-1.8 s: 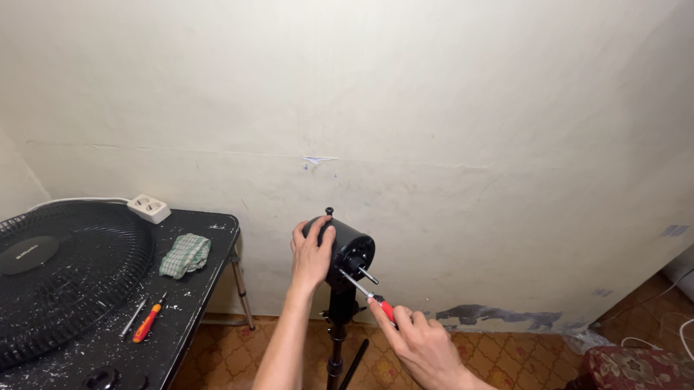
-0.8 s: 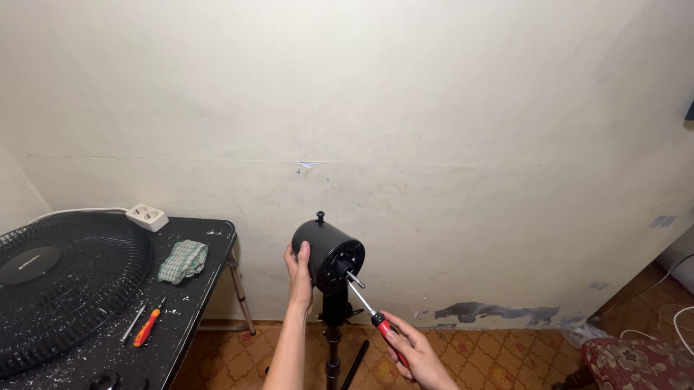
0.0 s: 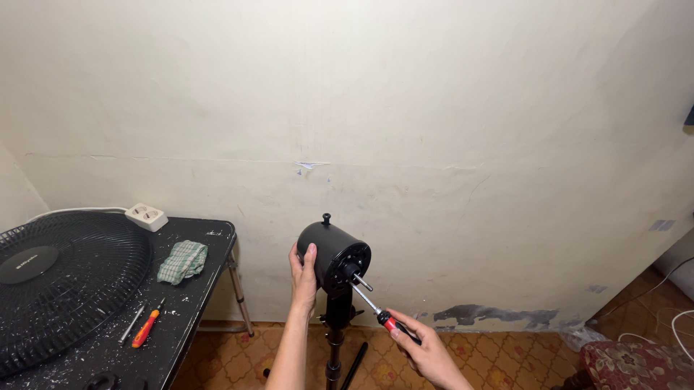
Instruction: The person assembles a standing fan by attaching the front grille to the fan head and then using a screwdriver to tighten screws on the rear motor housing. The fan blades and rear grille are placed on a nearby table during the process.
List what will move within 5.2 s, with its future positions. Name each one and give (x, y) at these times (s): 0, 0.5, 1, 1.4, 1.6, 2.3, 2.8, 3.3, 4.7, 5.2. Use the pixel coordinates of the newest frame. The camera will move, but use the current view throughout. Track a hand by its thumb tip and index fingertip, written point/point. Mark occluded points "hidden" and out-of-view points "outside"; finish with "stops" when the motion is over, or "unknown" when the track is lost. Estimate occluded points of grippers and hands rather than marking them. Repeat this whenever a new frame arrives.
red and black screwdriver: (385, 317) (384, 315) (385, 315) (386, 313) (388, 313) (381, 307) (366, 301) (369, 300) stops
left hand: (310, 246)/(299, 240) (312, 246)/(298, 241) (312, 248)/(299, 242) (314, 249)/(298, 240) (315, 248)/(303, 242) (306, 250)/(293, 242) (326, 307)/(326, 304) (364, 294)/(375, 298) (374, 298)/(379, 288) (361, 293)/(366, 284)
right hand: (393, 333)/(389, 313) (393, 335)/(386, 303) (393, 335)/(388, 303) (393, 328)/(391, 301) (398, 325)/(395, 311) (394, 326)/(384, 292) (374, 321)/(379, 300) (381, 320)/(389, 298) (397, 333)/(391, 310) (395, 328)/(391, 311)

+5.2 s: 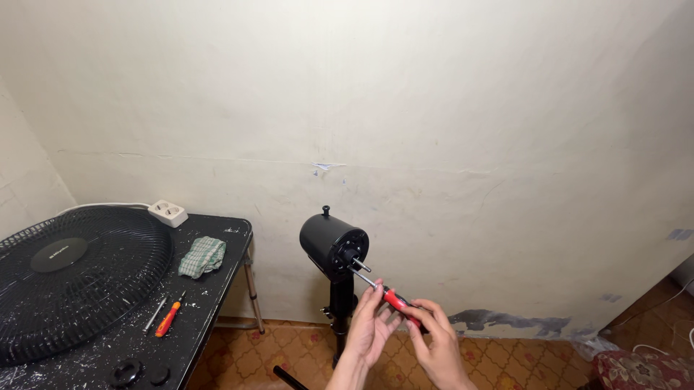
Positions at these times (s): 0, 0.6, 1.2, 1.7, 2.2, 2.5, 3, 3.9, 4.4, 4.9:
left hand: (377, 289)/(381, 281) (375, 293)/(378, 277) (350, 277)/(360, 268) (350, 275)/(358, 268) (348, 274)/(357, 266) (347, 278)/(356, 266) (344, 278)/(353, 269) (348, 272)/(357, 267) stops
right hand: (410, 323)/(407, 307) (413, 305)/(405, 294) (404, 307)/(408, 288) (395, 307)/(403, 291) (391, 307)/(401, 295) (388, 304)/(399, 292) (384, 304)/(393, 287) (382, 303)/(393, 294) (397, 311)/(392, 293) (399, 314)/(389, 282)

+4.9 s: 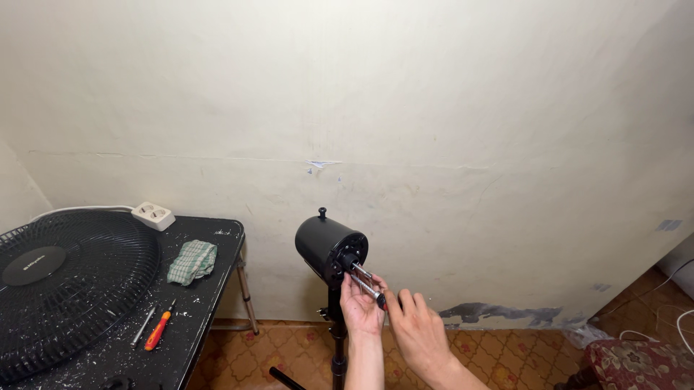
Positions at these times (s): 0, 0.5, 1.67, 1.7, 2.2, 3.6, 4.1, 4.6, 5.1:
red and black screwdriver: (381, 300) (380, 302) (380, 297) (380, 297) (381, 301) (384, 297) (383, 299) (386, 304) (392, 325)
left hand: (346, 275)/(354, 270) (345, 275)/(355, 272) (343, 274)/(352, 271) (343, 274)/(352, 271) (342, 275)/(351, 269) (342, 274)/(352, 267) (340, 275)/(352, 268) (345, 275)/(353, 272) (353, 287)/(359, 284)
right hand: (401, 320)/(390, 287) (387, 325)/(387, 296) (403, 320)/(391, 293) (404, 321)/(391, 293) (390, 321)/(392, 298) (391, 314)/(396, 299) (392, 318)/(396, 301) (394, 318)/(397, 298) (398, 344)/(399, 319)

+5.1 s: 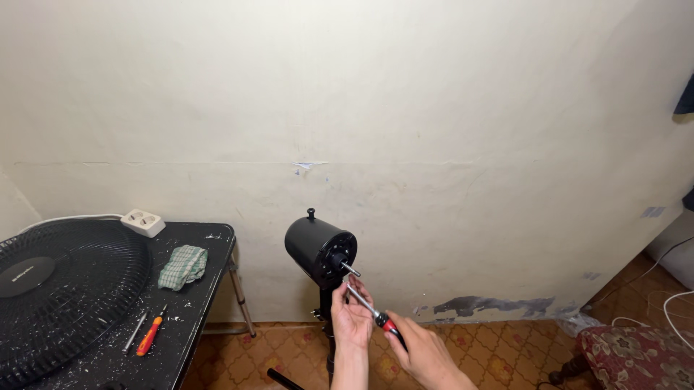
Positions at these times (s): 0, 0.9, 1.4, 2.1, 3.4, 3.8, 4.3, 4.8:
red and black screwdriver: (382, 319) (343, 359) (310, 382) outside outside (187, 355) (173, 335) (173, 338)
small silver screw: (346, 281) (316, 314) (276, 333) (213, 368) outside hidden hidden hidden
left hand: (343, 284)/(350, 281) (313, 322)/(314, 310) (243, 345)/(272, 333) (204, 368)/(205, 357) outside outside outside outside
right hand: (388, 337)/(389, 312) (350, 377)/(347, 351) outside/(306, 371) outside outside/(202, 374) (179, 341)/(191, 332) (169, 326)/(185, 314) (165, 331)/(184, 321)

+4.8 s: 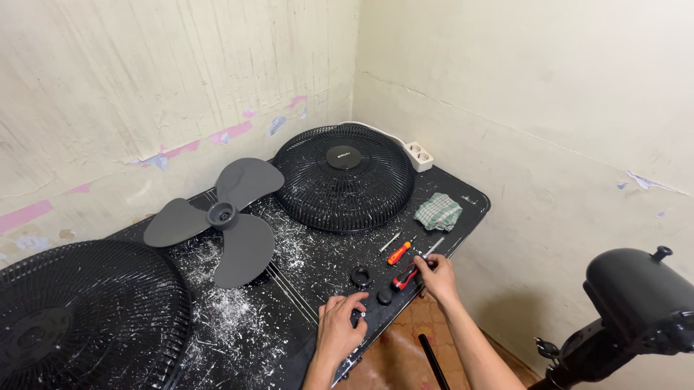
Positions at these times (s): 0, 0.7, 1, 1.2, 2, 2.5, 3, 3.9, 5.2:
red and black screwdriver: (416, 266) (438, 259) (438, 261) (443, 269) (588, 375) outside outside outside outside
left hand: (361, 321)/(365, 294) (361, 322)/(366, 295) (364, 319)/(367, 295) (362, 319)/(366, 294) (367, 297)/(364, 293) (613, 349)/(598, 285) (663, 343)/(673, 276) (670, 345)/(692, 287) (668, 344)/(693, 288)
right hand: (417, 257)/(427, 259) (436, 258)/(436, 250) (436, 259)/(435, 250) (444, 266)/(441, 256) (590, 386)/(584, 350) outside outside outside outside

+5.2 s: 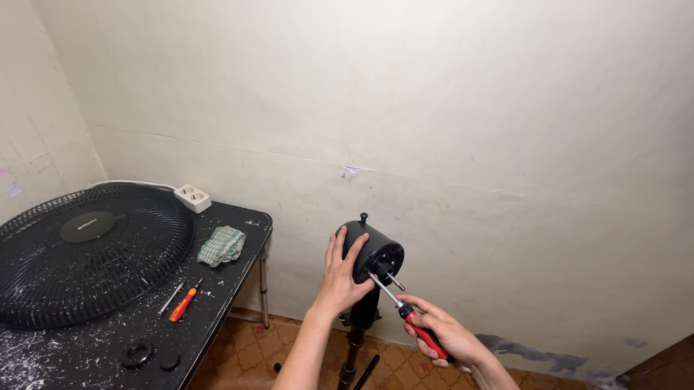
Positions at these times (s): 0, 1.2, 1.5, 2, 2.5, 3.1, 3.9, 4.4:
red and black screwdriver: (408, 313) (392, 297) (393, 298) (399, 307) stops
left hand: (371, 280)/(366, 235) (355, 291)/(345, 293) (396, 303)/(409, 305) (397, 302)/(402, 310) (385, 295)/(384, 296) (384, 300)/(389, 293) (395, 302)/(400, 292) (392, 302)/(398, 293)
right hand: (414, 316)/(396, 299) (402, 322)/(396, 276) (399, 325)/(396, 277) (447, 334)/(433, 333) (425, 349)/(423, 330) (432, 343)/(433, 324) (431, 347)/(429, 325) (429, 348)/(428, 326)

